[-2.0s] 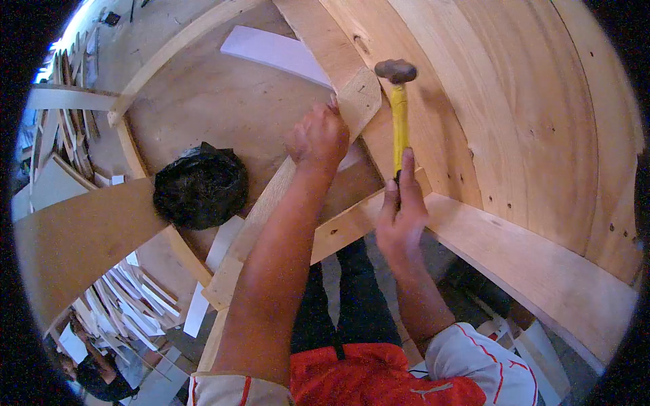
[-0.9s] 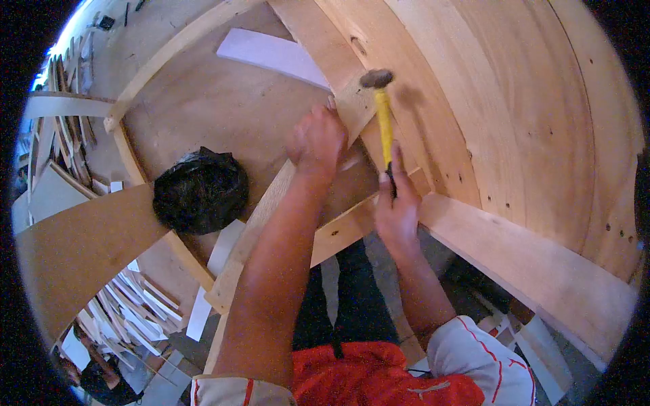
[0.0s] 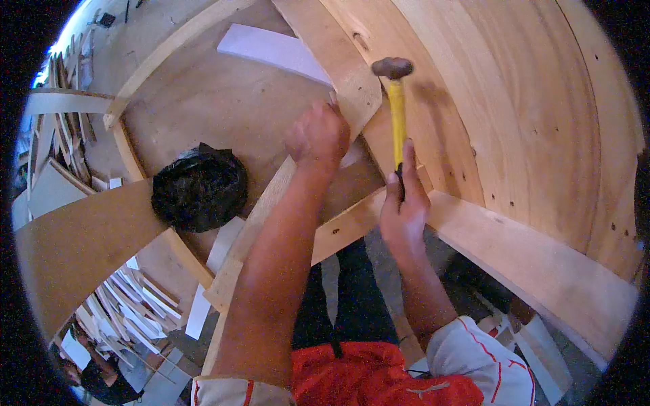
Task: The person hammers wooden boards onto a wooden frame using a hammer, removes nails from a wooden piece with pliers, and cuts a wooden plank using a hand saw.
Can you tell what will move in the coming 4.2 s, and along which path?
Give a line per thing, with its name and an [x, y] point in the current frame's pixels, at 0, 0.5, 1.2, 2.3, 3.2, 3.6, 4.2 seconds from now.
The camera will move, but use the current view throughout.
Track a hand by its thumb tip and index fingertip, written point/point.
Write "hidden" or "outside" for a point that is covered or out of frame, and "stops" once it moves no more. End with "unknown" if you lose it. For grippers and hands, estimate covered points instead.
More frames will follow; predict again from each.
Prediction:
yellow-handled hammer: [396, 114] [370, 120] [387, 117] [366, 186] [288, 192] [290, 201] [274, 186]
left hand: [331, 102]/[323, 117] [332, 107]/[323, 121] [329, 105]/[323, 119] [343, 160]/[305, 129] [276, 270]/[236, 266] [266, 261]/[224, 254] [296, 276]/[246, 275]
right hand: [391, 178]/[406, 142] [376, 176]/[389, 138] [379, 171]/[397, 134] [372, 221]/[381, 187] [323, 207]/[314, 176] [329, 223]/[324, 190] [311, 207]/[310, 182]

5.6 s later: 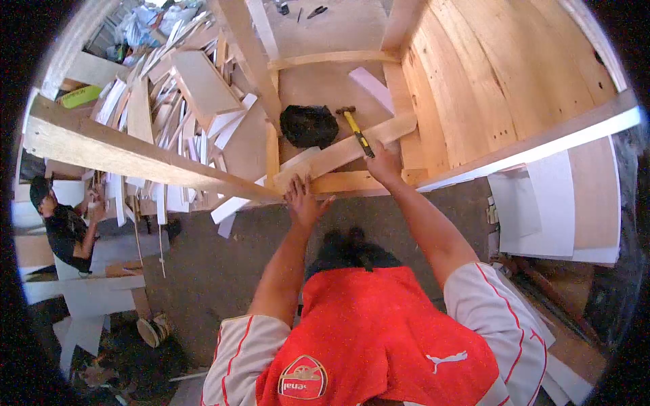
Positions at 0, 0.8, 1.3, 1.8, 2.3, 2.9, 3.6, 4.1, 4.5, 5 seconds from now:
right hand: [366, 157]/[377, 139] [428, 212]/[433, 187] [511, 185]/[513, 166] [503, 97]/[500, 82] [478, 34]/[471, 23] outside outside outside outside outside

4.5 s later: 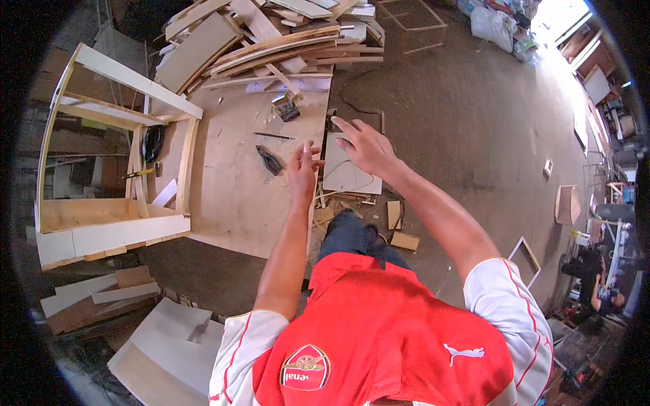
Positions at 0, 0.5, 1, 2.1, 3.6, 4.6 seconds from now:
pale wooden plank with nails: [276, 52] [276, 52] [276, 52] [275, 39] [251, 72] [298, 161]
orange-brown wooden plank: [274, 43] [274, 43] [274, 43] [277, 60] [272, 64] [272, 64]
curved brown wooden plank: [281, 59] [281, 59] [281, 59] [272, 32] [277, 36] [277, 36]
left hand: [306, 147]/[311, 141] [308, 77]/[315, 83] [308, 54]/[312, 58] [297, 66]/[300, 74] [253, 70]/[275, 57] [368, 187]/[365, 161]
right hand: [340, 142]/[338, 120] [325, 78]/[329, 63] [328, 53]/[335, 32] [323, 14]/[325, 17] [293, 67]/[283, 63] [310, 143]/[306, 136]

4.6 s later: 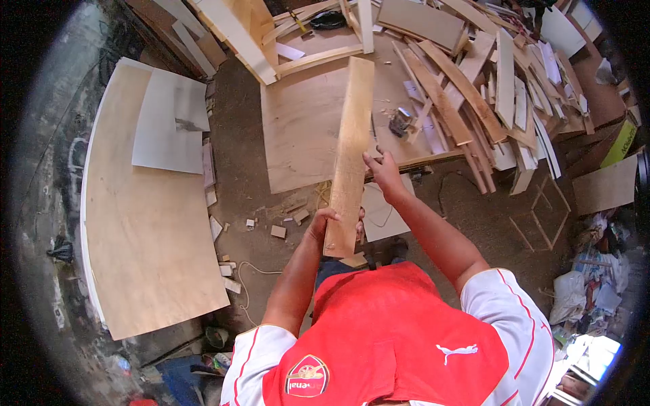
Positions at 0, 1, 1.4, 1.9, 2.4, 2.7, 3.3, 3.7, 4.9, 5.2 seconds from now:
black pliers: [350, 126] [350, 126] [352, 123] [335, 127] [322, 115] [322, 111] [326, 115] stops
pale wooden plank with nails: [351, 152] [284, 151] [298, 129] [297, 130] [310, 118] [312, 118] [316, 117] [319, 121] stops
left hand: [337, 216]/[363, 207] [264, 156]/[260, 160] [270, 131]/[264, 131] [268, 124]/[265, 113] [312, 107]/[311, 98] unknown
right hand: [364, 154]/[373, 150] [321, 134]/[339, 135] [344, 124]/[358, 126] [324, 123]/[329, 129] [316, 109]/[317, 115] [317, 105]/[320, 113] [319, 108]/[318, 112] [322, 111]/[321, 114] stops

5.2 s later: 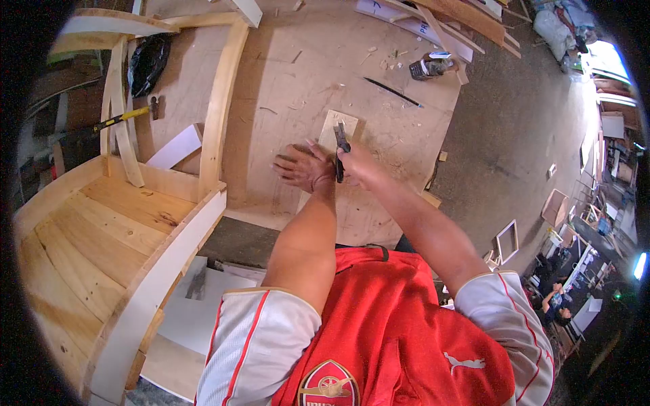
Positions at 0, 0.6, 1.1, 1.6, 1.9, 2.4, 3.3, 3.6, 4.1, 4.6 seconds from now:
black pliers: [341, 145] [341, 146] [341, 146] [369, 154] [347, 150] [344, 142] [357, 147] [354, 140] stops
right hand: [336, 148]/[340, 154] [333, 149]/[334, 155] [331, 144]/[328, 155] [358, 159]/[362, 167] [341, 149]/[343, 160] [334, 145]/[338, 152] [351, 151]/[353, 157] [348, 146]/[354, 155] stops

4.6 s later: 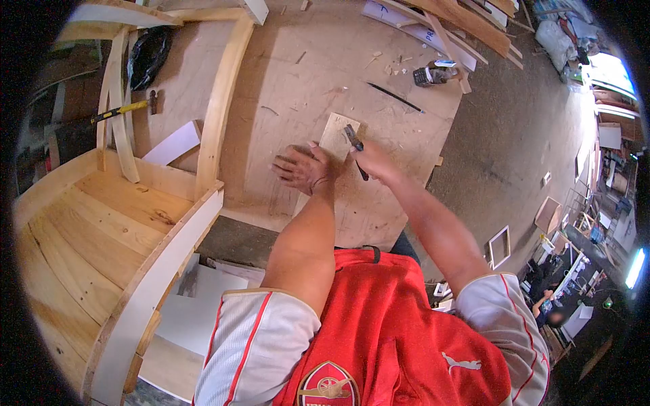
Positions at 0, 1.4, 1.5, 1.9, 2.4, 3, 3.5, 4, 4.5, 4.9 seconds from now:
black pliers: [355, 145] [383, 135] [377, 141] [383, 124] [353, 137] [395, 199] [456, 216] [438, 149] [382, 108] [374, 174]
pale wooden plank with nails: [333, 150] [330, 153] [330, 154] [323, 157] [319, 182] [316, 171] [360, 176] [344, 186] [329, 187] [344, 160]
left hand: [311, 145]/[285, 149] [309, 145]/[284, 148] [307, 146]/[285, 147] [312, 146]/[289, 142] [332, 196]/[300, 179] [318, 126]/[264, 124] [298, 125]/[271, 161] [290, 221]/[313, 222] [340, 171]/[322, 158] [344, 146]/[331, 131]
right hand: [348, 148]/[358, 158] [377, 132]/[373, 138] [369, 144]/[368, 147] [378, 135]/[384, 137] [354, 144]/[362, 123] [383, 198]/[384, 206] [444, 218]/[441, 215] [430, 158]/[432, 157] [376, 116]/[383, 114] [369, 172]/[368, 178]

